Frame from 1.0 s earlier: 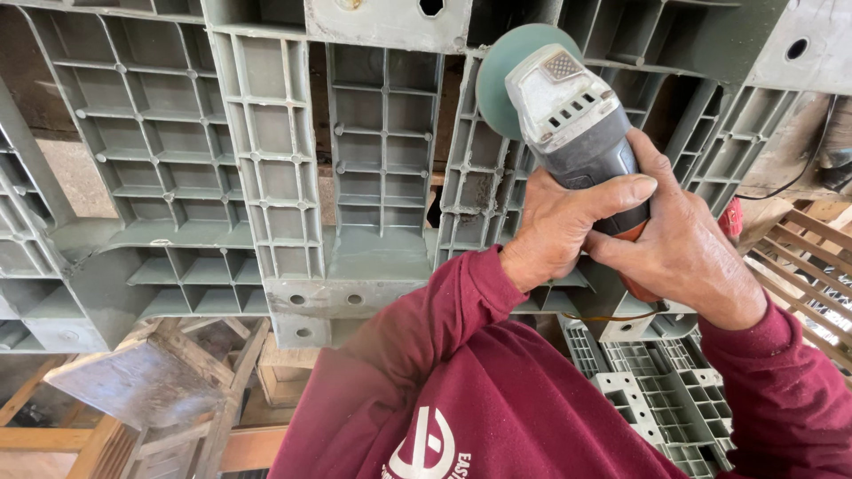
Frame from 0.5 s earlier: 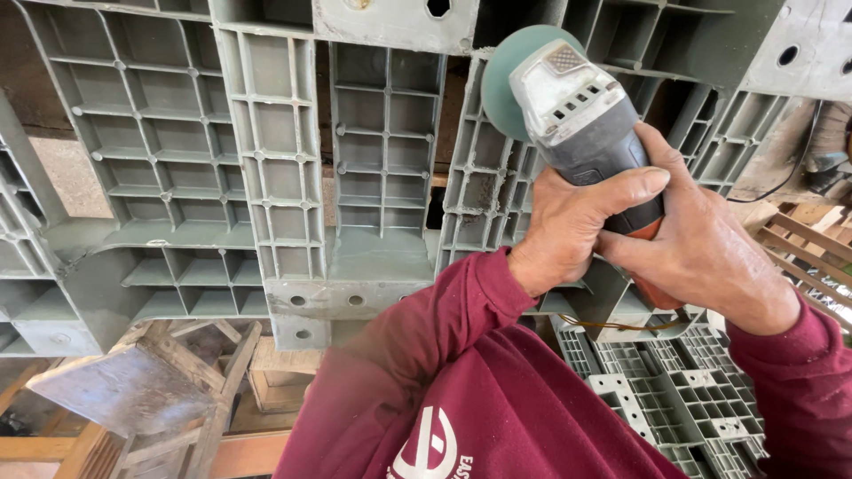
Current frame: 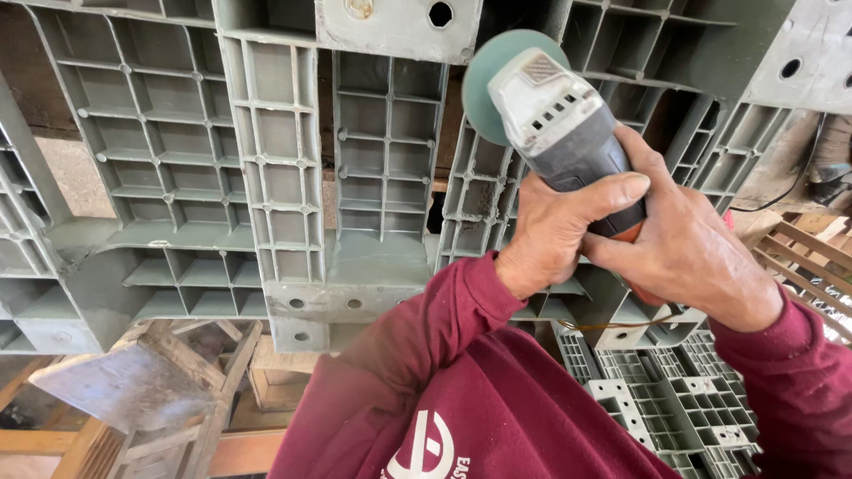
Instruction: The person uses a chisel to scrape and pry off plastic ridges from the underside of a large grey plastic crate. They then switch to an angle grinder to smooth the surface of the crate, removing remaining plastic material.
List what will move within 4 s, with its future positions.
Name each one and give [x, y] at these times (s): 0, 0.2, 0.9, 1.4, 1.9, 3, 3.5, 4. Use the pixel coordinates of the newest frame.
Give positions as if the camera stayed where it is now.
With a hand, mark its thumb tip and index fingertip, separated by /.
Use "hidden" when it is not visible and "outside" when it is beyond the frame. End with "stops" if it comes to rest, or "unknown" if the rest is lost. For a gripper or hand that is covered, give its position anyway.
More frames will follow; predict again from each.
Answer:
angle grinder with green disc: [570, 140] [577, 140] [544, 189] [563, 180] [566, 124] [544, 178] [547, 186] [552, 181]
left hand: [634, 184]/[628, 158] [634, 183]/[625, 154] [617, 224]/[606, 187] [629, 213]/[619, 189] [646, 160]/[634, 130] [607, 220]/[599, 187] [615, 215]/[608, 178] [612, 217]/[603, 184]
right hand: [592, 239]/[633, 121] [590, 238]/[629, 123] [598, 259]/[589, 154] [613, 255]/[607, 142] [630, 209]/[622, 83] [569, 275]/[592, 164] [573, 268]/[599, 163] [571, 266]/[598, 160]

